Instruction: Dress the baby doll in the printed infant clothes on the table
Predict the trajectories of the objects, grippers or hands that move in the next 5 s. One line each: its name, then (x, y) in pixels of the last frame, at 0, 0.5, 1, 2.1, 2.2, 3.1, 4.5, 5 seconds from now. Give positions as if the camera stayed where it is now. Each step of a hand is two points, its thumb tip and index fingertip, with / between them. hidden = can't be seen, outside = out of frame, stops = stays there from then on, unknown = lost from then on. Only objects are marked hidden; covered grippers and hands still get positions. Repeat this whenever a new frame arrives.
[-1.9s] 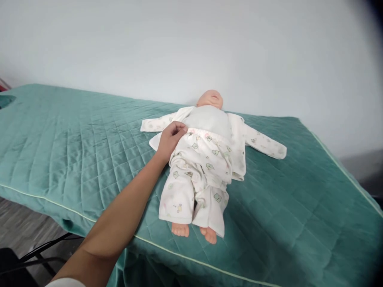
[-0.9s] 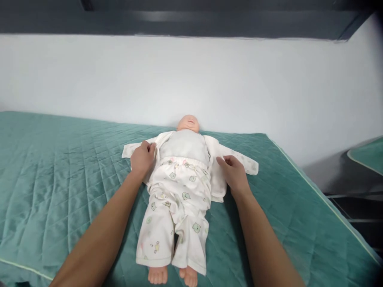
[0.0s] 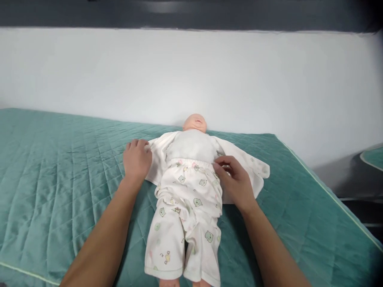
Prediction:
baby doll: (191, 151) (191, 151) (191, 151) (191, 151) (191, 151) (191, 151) (191, 151) (192, 142)
printed infant pants: (188, 209) (188, 209) (188, 208) (190, 209) (190, 209) (190, 204) (190, 202) (196, 199)
left hand: (150, 149)/(150, 146) (181, 169)/(174, 166) (178, 154)/(169, 158) (177, 164)/(169, 165) (175, 160)/(168, 162) (171, 155)/(172, 155) (166, 169)/(169, 169) (174, 170)/(177, 167)
right hand: (218, 164)/(218, 162) (209, 173)/(218, 174) (211, 163)/(217, 168) (213, 166)/(216, 168) (214, 165)/(217, 167) (216, 167)/(213, 165) (214, 164)/(218, 168) (214, 166)/(215, 165)

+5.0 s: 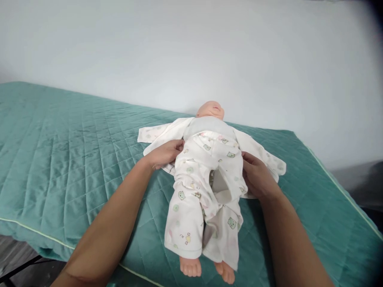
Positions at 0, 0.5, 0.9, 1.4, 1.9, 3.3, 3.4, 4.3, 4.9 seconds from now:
printed infant pants: (208, 189) (207, 190) (207, 189) (207, 186) (205, 187) (201, 194) (203, 196) (203, 192) (201, 186)
left hand: (188, 158)/(190, 155) (189, 157)/(193, 153) (185, 153)/(186, 153) (196, 152)/(200, 146) (194, 154)/(196, 152) (196, 140)/(193, 141) (199, 137)/(195, 139) (196, 132)/(193, 135) (198, 124)/(194, 126)
right hand: (231, 157)/(231, 157) (228, 158)/(231, 159) (231, 162)/(230, 159) (224, 159)/(224, 151) (229, 156)/(227, 151) (229, 154)/(229, 155) (231, 149)/(229, 153) (226, 139)/(231, 148) (227, 131)/(231, 137)

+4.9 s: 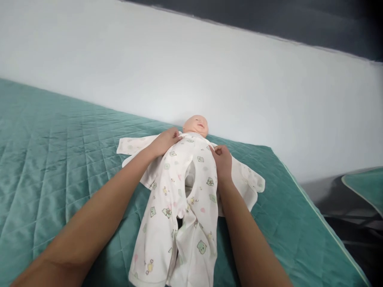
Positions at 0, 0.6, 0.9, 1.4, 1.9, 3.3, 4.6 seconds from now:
printed infant pants: (183, 204) (183, 206) (183, 206) (183, 207) (180, 206) (184, 205) (183, 216)
left hand: (183, 137)/(179, 139) (175, 143)/(175, 145) (163, 166)/(167, 159) (170, 163)/(175, 157) (174, 161)/(175, 162) (174, 163)/(177, 161) (177, 147)/(180, 155)
right hand: (211, 146)/(214, 152) (213, 154)/(209, 148) (213, 167)/(212, 167) (210, 168)/(206, 163) (206, 176)/(202, 164) (207, 172)/(202, 165) (209, 167)/(206, 169)

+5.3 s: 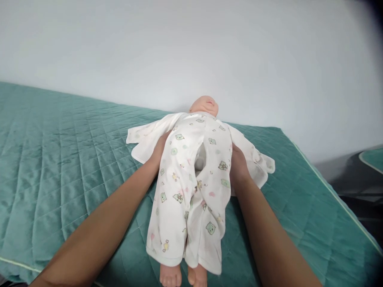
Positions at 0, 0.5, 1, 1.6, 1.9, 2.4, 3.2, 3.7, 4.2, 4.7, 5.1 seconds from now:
baby doll: (200, 128) (200, 132) (200, 138) stops
printed infant pants: (192, 186) (193, 187) (189, 219) (187, 258) (187, 227) (188, 257) (194, 192) (190, 191) (189, 195) (191, 203) (191, 203)
printed infant shirt: (246, 153) (246, 153) (246, 153) (246, 153) (246, 153) (246, 153) (246, 153) (246, 153) (246, 153) (239, 164) (242, 162)
right hand: (219, 143)/(213, 138) (229, 163)/(222, 147) (190, 285)/(181, 263) outside outside/(210, 271) outside (212, 193)/(206, 186) (210, 193)/(203, 194) (220, 199)/(212, 205) (258, 177)/(265, 177) (268, 163)/(264, 168)

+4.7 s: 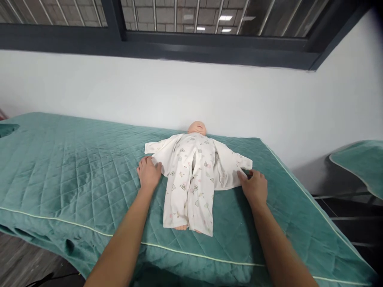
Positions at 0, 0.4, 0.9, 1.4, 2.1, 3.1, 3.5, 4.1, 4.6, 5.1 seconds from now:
printed infant shirt: (226, 164) (226, 161) (199, 153) (196, 158) stops
left hand: (159, 163)/(154, 158) (158, 161)/(156, 162) (195, 175)/(195, 177) (195, 126)/(195, 131) (198, 130)/(198, 133) (198, 135)/(198, 136) (198, 135)/(198, 136) (197, 136)/(198, 138) (201, 134)/(197, 139) (197, 139)/(197, 139)
right hand: (238, 172)/(245, 172) (239, 159)/(239, 163) (215, 156)/(213, 161) (202, 136)/(205, 142) (204, 135)/(200, 133) (200, 137)/(197, 135) (201, 137)/(198, 135) (200, 140)/(199, 137) stops

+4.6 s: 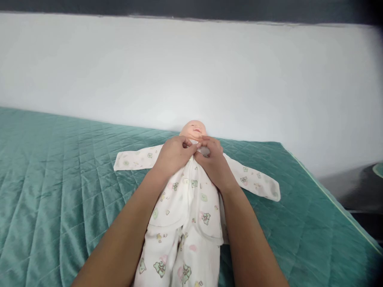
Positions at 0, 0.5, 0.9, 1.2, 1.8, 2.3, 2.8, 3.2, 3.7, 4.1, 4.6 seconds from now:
left hand: (199, 144)/(192, 151) (192, 150)/(193, 151) (190, 148)/(195, 143) (193, 145)/(197, 147) (192, 148)/(192, 147) (192, 146)/(197, 147) (192, 143)/(196, 147) (190, 142)/(193, 145) (187, 164)/(190, 158) (191, 160)/(192, 161) (193, 158)/(194, 161)
right hand: (196, 152)/(195, 147) (196, 153)/(198, 147) (198, 150)/(198, 149) (198, 149)/(196, 151) (199, 149)/(196, 152) (201, 149)/(197, 151) (202, 149)/(195, 148) (207, 152)/(201, 148) (194, 169)/(201, 164) (201, 164)/(199, 166) (200, 163)/(197, 160)

